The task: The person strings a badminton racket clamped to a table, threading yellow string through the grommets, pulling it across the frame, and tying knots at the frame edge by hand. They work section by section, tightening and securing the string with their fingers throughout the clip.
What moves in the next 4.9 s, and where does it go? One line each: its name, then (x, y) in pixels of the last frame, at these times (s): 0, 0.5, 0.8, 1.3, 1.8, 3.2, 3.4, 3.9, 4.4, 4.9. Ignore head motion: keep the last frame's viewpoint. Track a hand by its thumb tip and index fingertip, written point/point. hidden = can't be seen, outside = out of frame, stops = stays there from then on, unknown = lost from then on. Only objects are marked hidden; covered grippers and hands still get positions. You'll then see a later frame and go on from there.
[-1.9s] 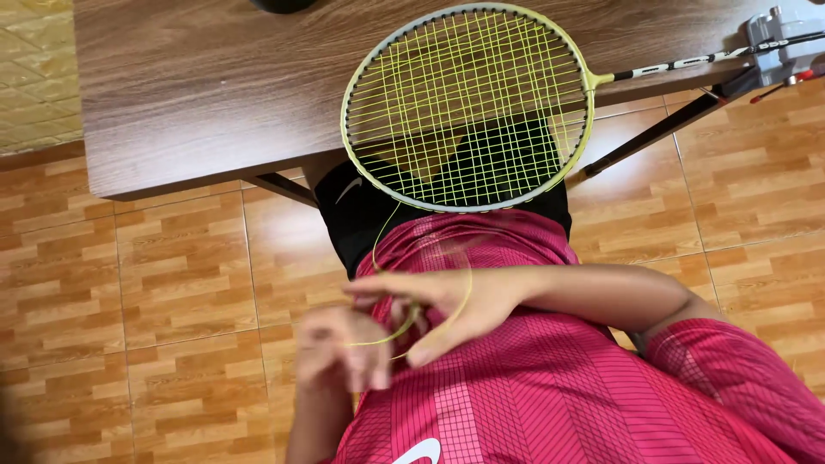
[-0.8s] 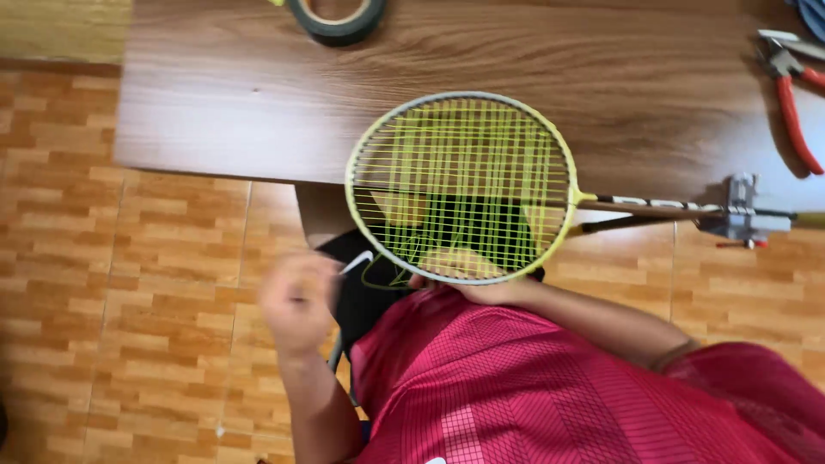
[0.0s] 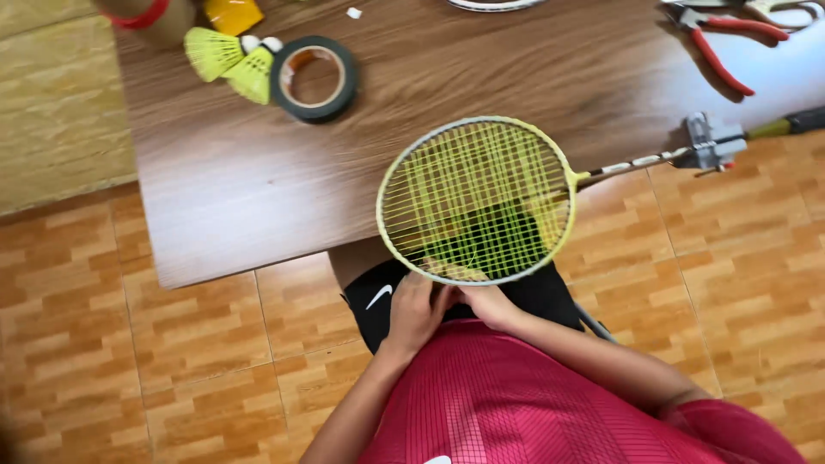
yellow racket string: (438, 280) (407, 294) (436, 289) (474, 313) (433, 330) (414, 295) (415, 299) (408, 315) stops
left hand: (449, 286)/(443, 271) (389, 302)/(387, 299) (344, 324)/(344, 321) (453, 362)/(459, 339) (297, 332)/(333, 345) (416, 325)/(420, 319) (406, 315)/(411, 311) (393, 297)/(393, 290) (386, 283)/(380, 286) (383, 281)/(378, 291)
right hand: (456, 275)/(442, 275) (567, 200)/(554, 211) (649, 205)/(636, 214) (520, 362)/(526, 356) (522, 319)/(528, 318) (427, 329)/(429, 340) (424, 331)/(425, 342) (422, 338)/(421, 345) (424, 347)/(424, 347) (425, 348)/(424, 346)

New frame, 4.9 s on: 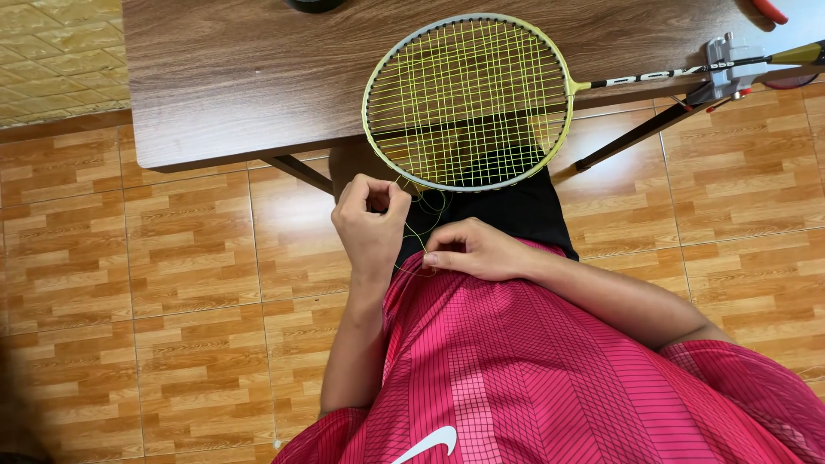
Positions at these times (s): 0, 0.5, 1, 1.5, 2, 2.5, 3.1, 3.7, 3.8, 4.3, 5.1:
yellow racket string: (418, 224) (420, 222) (422, 200) (418, 195) (422, 197) (423, 200) (425, 197) (422, 196) (421, 197) (413, 212) (417, 210)
left hand: (395, 185)/(388, 194) (398, 181)/(394, 187) (400, 179)/(403, 175) (399, 177)/(403, 179) (399, 177)/(405, 177) (401, 177)/(404, 179) (398, 176)/(404, 174) (401, 178)/(406, 182) (400, 177)/(405, 181) (392, 176)/(378, 165) (397, 178)/(404, 177)
right hand: (428, 261)/(427, 264) (429, 264)/(430, 263) (433, 204)/(433, 192) (402, 174)/(412, 158) (401, 179)/(411, 161) (404, 177)/(409, 155) (418, 177)/(414, 161) (408, 177)/(414, 162) (404, 177)/(416, 160) (404, 158)/(408, 145) (422, 189)/(423, 182)

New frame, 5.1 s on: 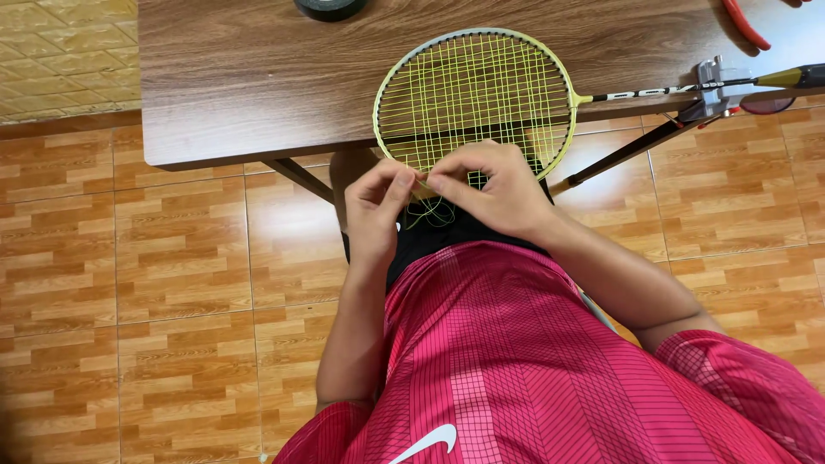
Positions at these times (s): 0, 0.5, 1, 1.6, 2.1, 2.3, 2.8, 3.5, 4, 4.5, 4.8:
left hand: (408, 175)/(414, 174) (380, 168)/(382, 164) (395, 168)/(407, 166) (394, 165)/(409, 157) (396, 150)/(389, 139) (406, 146)/(403, 135) (405, 152)/(404, 138) (388, 115)/(384, 113) (377, 155)/(384, 147) (386, 157)/(405, 160) (391, 160)/(414, 156)
right hand: (433, 185)/(434, 179) (437, 181)/(443, 178) (434, 171)/(446, 169) (432, 174)/(444, 173) (425, 171)/(436, 168) (423, 170)/(436, 168) (424, 168)/(437, 167) (421, 123)/(417, 124) (431, 144)/(439, 144) (428, 157)/(433, 152) (429, 160)/(434, 155)

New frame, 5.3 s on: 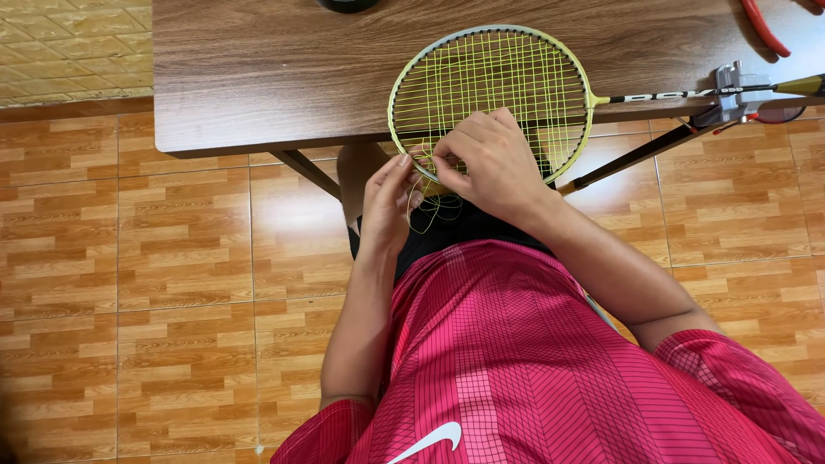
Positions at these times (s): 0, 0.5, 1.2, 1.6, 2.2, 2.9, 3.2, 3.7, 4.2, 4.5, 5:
left hand: (404, 158)/(420, 149) (404, 153)/(421, 146) (403, 150)/(420, 146) (398, 152)/(414, 149) (407, 112)/(398, 98) (398, 75)/(400, 71) (383, 111)/(388, 109) (387, 145)/(402, 150) (394, 144)/(417, 136) stops
right hand: (438, 161)/(446, 158) (437, 164)/(446, 162) (434, 160)/(445, 158) (418, 142)/(425, 132) (408, 90)/(418, 86) (419, 99)/(424, 102) (442, 109)/(446, 113) (441, 149)/(442, 144) (440, 149)/(445, 144) (441, 153)/(447, 148) (432, 133)/(441, 124)

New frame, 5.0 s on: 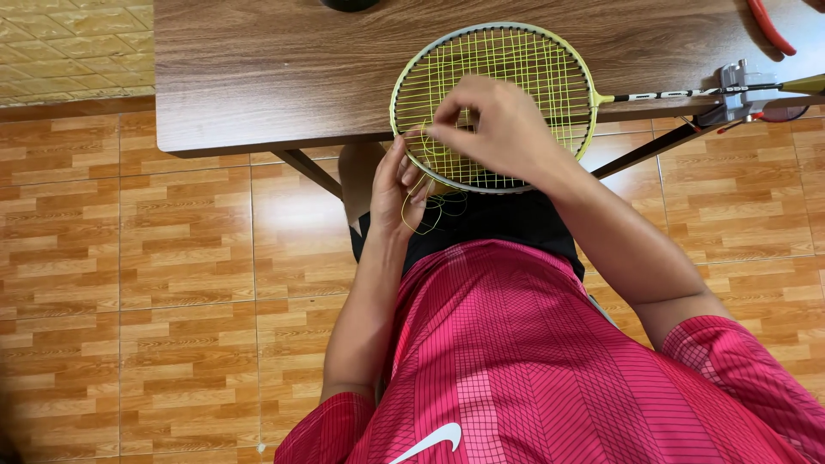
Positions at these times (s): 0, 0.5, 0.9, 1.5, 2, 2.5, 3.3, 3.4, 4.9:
left hand: (396, 138)/(421, 130) (394, 139)/(401, 133) (394, 139)/(419, 135) (395, 140)/(426, 134) (395, 139)/(425, 136) (398, 141)/(424, 134) stops
right hand: (434, 132)/(443, 123) (435, 91)/(445, 87) (466, 76)/(461, 70) (490, 125)/(472, 117) (464, 130)/(457, 117) (443, 95)/(436, 102) (438, 129)/(451, 133) (438, 131)/(452, 134) (423, 86)/(433, 80)

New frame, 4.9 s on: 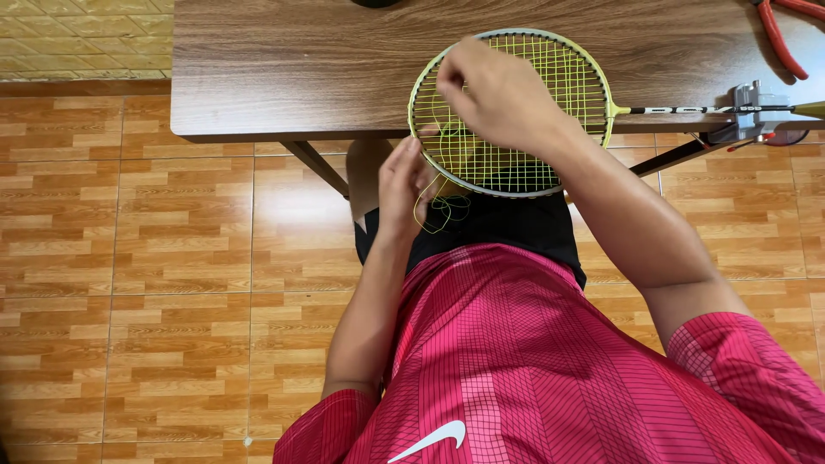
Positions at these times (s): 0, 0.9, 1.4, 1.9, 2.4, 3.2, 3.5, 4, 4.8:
left hand: (412, 143)/(434, 130) (415, 54)/(422, 50) (423, 97)/(420, 93) (423, 109)/(425, 101) (419, 109)/(426, 106) (412, 103)/(432, 110) (432, 69)/(434, 65) (424, 52)/(426, 43) (427, 97)/(439, 94)
right hand: (443, 87)/(453, 81) (442, 72)/(438, 69) (455, 109)/(458, 106) (461, 108)/(471, 109) (457, 105)/(470, 104) (450, 119)/(458, 115) (458, 77)/(460, 61) (448, 54)/(446, 58) (458, 100)/(464, 98)

